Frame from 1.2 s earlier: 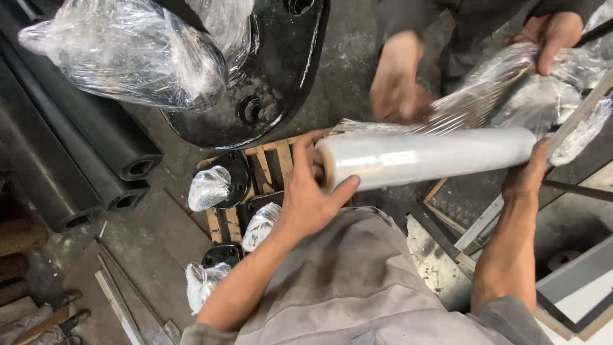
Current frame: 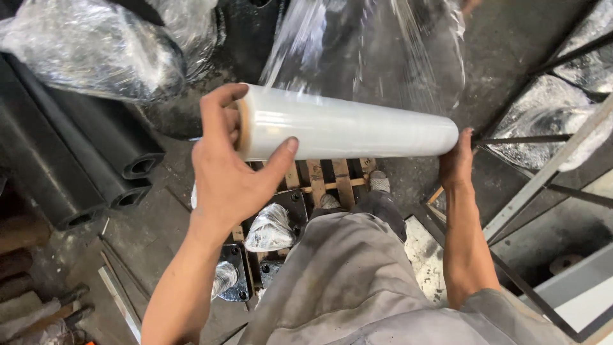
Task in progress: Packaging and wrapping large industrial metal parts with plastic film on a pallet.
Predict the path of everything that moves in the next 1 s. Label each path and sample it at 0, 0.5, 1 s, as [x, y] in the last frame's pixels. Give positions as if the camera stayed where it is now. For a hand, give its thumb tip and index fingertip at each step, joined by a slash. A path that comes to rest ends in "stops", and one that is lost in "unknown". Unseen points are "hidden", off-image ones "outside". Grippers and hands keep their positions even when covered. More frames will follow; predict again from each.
roll of clear stretch film: [347, 128] [289, 144] [249, 175]
left hand: [290, 142]/[242, 86] [211, 179]/[167, 154] [150, 211]/[108, 184]
right hand: [470, 130]/[444, 122] [408, 96]/[392, 97] [371, 146]/[361, 146]

